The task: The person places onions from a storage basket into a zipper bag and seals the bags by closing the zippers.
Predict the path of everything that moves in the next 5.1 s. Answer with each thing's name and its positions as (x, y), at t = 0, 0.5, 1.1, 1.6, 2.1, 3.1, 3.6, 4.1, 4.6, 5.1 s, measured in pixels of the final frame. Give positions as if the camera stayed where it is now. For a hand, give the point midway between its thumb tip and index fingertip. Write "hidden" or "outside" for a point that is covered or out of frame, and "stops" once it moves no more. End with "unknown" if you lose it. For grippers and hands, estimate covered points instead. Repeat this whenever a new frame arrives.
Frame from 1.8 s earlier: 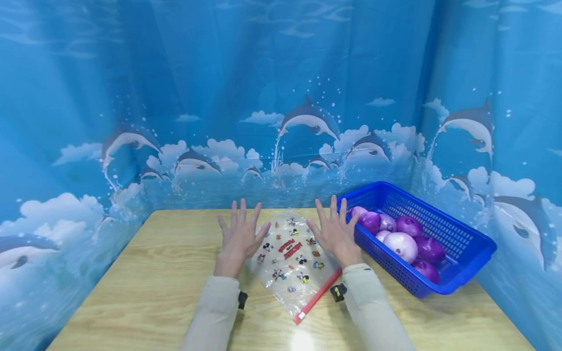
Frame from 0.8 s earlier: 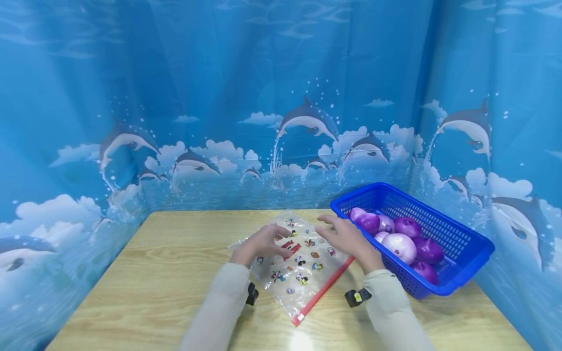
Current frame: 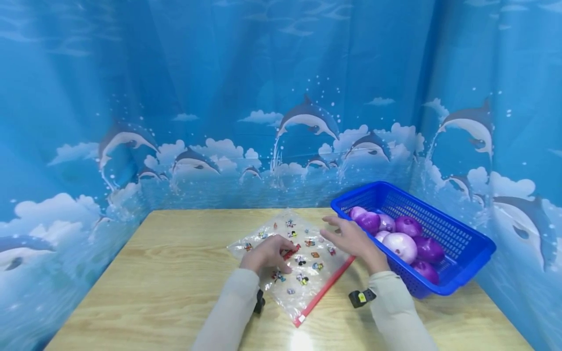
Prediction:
clear cartoon-print bag with red zipper: (292, 264) (291, 264) (288, 259) (282, 252) (276, 245) (275, 231) (274, 234) (276, 241) (270, 247) (270, 249)
left hand: (294, 262) (290, 265) (288, 256) (279, 243) (272, 234) (264, 223) (263, 227) (271, 227) (312, 226) (326, 229)

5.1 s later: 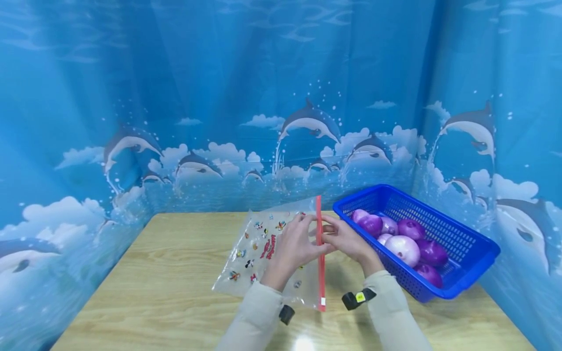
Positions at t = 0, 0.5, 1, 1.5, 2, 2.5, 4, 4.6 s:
left hand: (327, 231) (317, 232) (306, 238) (301, 232) (295, 247) (288, 241) (273, 225) (267, 225)
right hand: (316, 225) (314, 227) (314, 226) (310, 229) (310, 228) (314, 229) (308, 234) (314, 238)

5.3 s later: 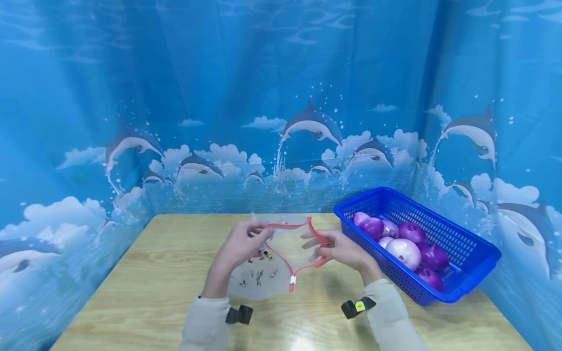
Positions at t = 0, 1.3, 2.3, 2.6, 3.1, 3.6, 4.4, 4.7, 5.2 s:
left hand: (273, 229) (275, 239) (273, 234) (271, 233) (278, 236) (278, 234) (284, 238) (281, 239) (278, 235)

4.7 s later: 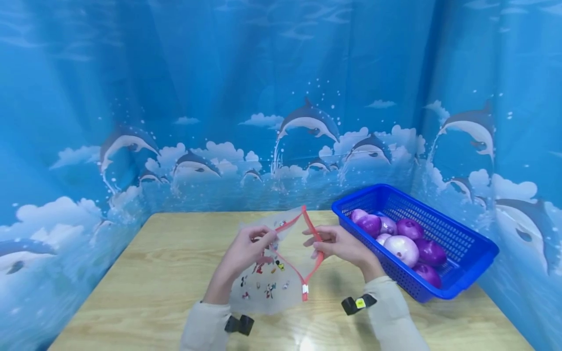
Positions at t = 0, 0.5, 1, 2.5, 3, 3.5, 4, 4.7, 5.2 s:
right hand: (308, 239) (307, 239) (305, 240) (308, 235) (307, 235) (318, 222) (343, 212) (359, 217) (360, 221)

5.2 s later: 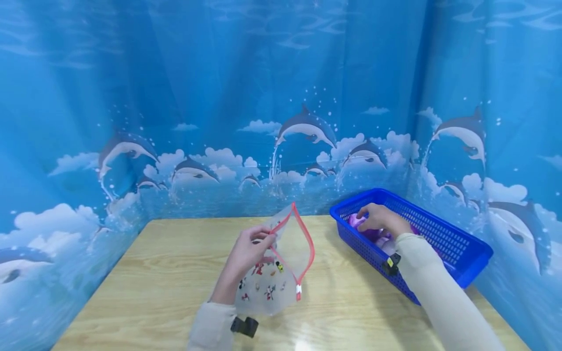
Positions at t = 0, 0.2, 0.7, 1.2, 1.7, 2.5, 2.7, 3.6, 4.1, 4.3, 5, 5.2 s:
purple onion: (370, 232) (370, 232) (370, 232) (369, 232) (367, 226) (355, 216) (345, 213) (302, 224) (302, 234) (303, 235) (285, 248) (285, 249)
right hand: (358, 225) (359, 225) (360, 227) (360, 228) (361, 223) (351, 212) (342, 210) (300, 224) (296, 235) (297, 238) (295, 234) (291, 239)

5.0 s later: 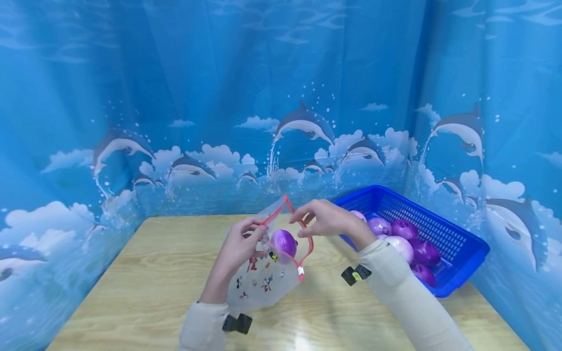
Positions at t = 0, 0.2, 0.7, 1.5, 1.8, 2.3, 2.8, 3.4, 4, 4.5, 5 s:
purple onion: (283, 246) (283, 247) (279, 258) (277, 254) stops
large pale lilac onion: (399, 251) (399, 251) (399, 251) (399, 251) (399, 251) (399, 251) (399, 251) (395, 252) (396, 248) (383, 236) (356, 239)
right hand: (292, 231) (289, 236) (281, 249) (330, 227) (348, 226) (372, 228) (389, 237) (389, 248) (390, 244) (374, 232) (349, 234)

